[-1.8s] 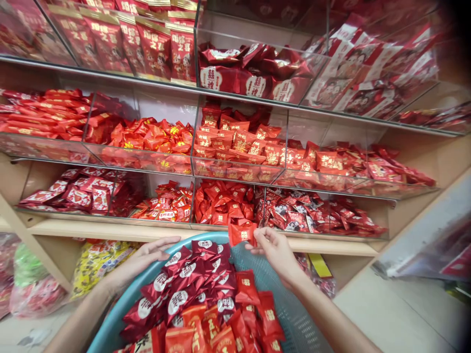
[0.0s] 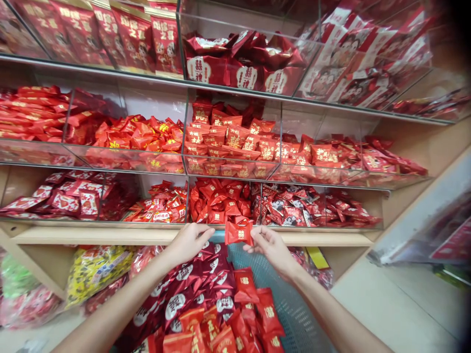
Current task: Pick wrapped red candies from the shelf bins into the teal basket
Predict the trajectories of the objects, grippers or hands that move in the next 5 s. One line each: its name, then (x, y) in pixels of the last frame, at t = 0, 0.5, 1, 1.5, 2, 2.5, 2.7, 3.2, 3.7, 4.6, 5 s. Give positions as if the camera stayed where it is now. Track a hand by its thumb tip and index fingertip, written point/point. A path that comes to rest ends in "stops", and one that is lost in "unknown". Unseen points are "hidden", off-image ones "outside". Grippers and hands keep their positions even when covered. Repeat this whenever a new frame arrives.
teal plastic basket: (217, 312) (219, 319) (217, 318) (220, 313) (218, 308) (221, 311) (220, 311) (225, 320) (225, 322) (224, 317) (226, 320)
red candy packet with gold print: (238, 232) (235, 242) (244, 257) (240, 269) stops
red candy packet with gold print: hidden hidden hidden hidden hidden hidden hidden (239, 267) (237, 309) (236, 317) (236, 317)
red candy packet with gold print: hidden hidden hidden hidden hidden hidden hidden hidden hidden (233, 215) (234, 228)
left hand: (214, 229)/(209, 244) (208, 234)/(197, 245) (208, 234)/(202, 246) (208, 235)/(202, 247) (207, 235)/(200, 248) (206, 236)/(201, 247) (206, 236)/(201, 247) (207, 236)/(206, 245) (207, 236)/(207, 245) (207, 237)/(208, 244) (208, 236)/(210, 241)
right hand: (252, 230)/(254, 239) (247, 237)/(250, 244) (252, 250)/(257, 253) (252, 243)/(252, 250) (213, 209)/(201, 208) (207, 219)/(205, 217) (206, 218)/(208, 219) (246, 261)/(254, 262) (239, 291)/(251, 298) (236, 216)/(235, 220) (248, 224)/(249, 228)

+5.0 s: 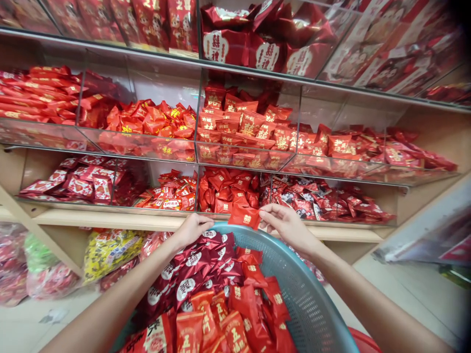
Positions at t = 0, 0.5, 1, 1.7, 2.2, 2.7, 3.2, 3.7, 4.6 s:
red candy packet with gold print: (244, 217) (287, 297) (272, 278) stops
red candy packet with gold print: hidden hidden hidden hidden hidden hidden (273, 280) (264, 294) (271, 309)
right hand: (259, 213)/(259, 217) (291, 270)/(297, 280) (268, 251)/(268, 260) (230, 199)/(242, 201) (234, 202)/(244, 201) unknown

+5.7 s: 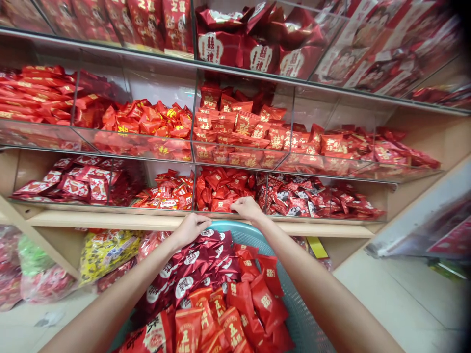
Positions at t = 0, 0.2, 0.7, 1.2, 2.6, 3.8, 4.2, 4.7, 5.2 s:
red candy packet with gold print: (222, 205) (230, 202) (244, 216) (244, 242) (243, 245) hidden hidden hidden hidden
red candy packet with gold print: hidden hidden hidden hidden (225, 207) (244, 245) stops
right hand: (232, 207)/(234, 211) (235, 204)/(237, 208) (253, 215)/(257, 218) (247, 237)/(253, 238) (230, 207)/(236, 214) (255, 284)/(263, 278) (241, 207)/(242, 210) (238, 203)/(237, 207) (240, 203)/(243, 209)

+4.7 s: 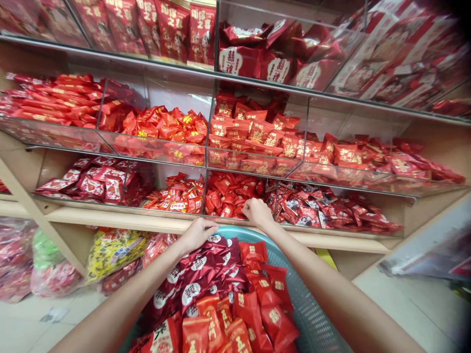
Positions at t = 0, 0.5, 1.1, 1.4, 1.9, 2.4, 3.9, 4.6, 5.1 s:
red candy packet with gold print: (240, 210) (241, 216) (244, 259) (236, 300) (234, 315) stops
red candy packet with gold print: hidden hidden hidden hidden hidden hidden (259, 248) (256, 276) (260, 280)
right hand: (247, 209)/(245, 212) (251, 209)/(253, 215) (253, 247)/(256, 257) (244, 289)/(246, 300) (250, 320)/(253, 323) (237, 209)/(239, 216) (279, 244)/(279, 256) (269, 276)/(273, 291) (280, 292)/(283, 306)

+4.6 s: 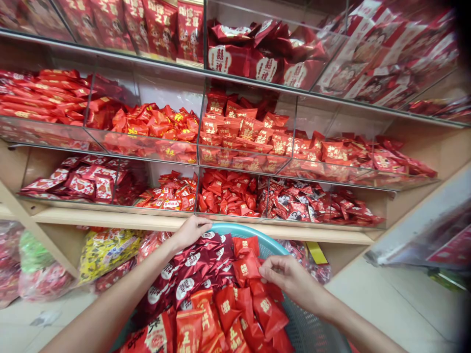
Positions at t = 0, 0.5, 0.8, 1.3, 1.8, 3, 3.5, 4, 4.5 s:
teal plastic basket: (230, 304) (230, 304) (230, 302) (231, 303) (220, 297) (218, 298) (219, 297) (222, 299) (225, 307)
red candy packet with gold print: (248, 270) (252, 273) (258, 268) stops
red candy packet with gold print: hidden hidden hidden hidden (211, 201) (227, 227) (223, 234) (225, 233) (237, 223)
right hand: (260, 268)/(264, 282) (271, 283)/(273, 296) (277, 279)/(284, 288) (243, 219)/(249, 228) (211, 198)/(213, 202) (237, 221)/(240, 229) (233, 225)/(237, 233) (235, 225)/(239, 231) (249, 216)/(250, 222)

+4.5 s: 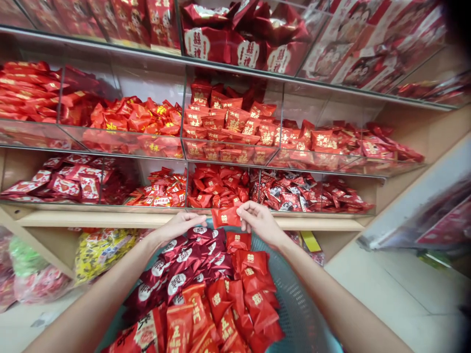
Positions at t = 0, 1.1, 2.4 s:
red candy packet with gold print: (226, 217) (233, 242) (237, 241)
right hand: (238, 209)/(240, 215) (240, 242)/(246, 248) (241, 211)/(242, 218)

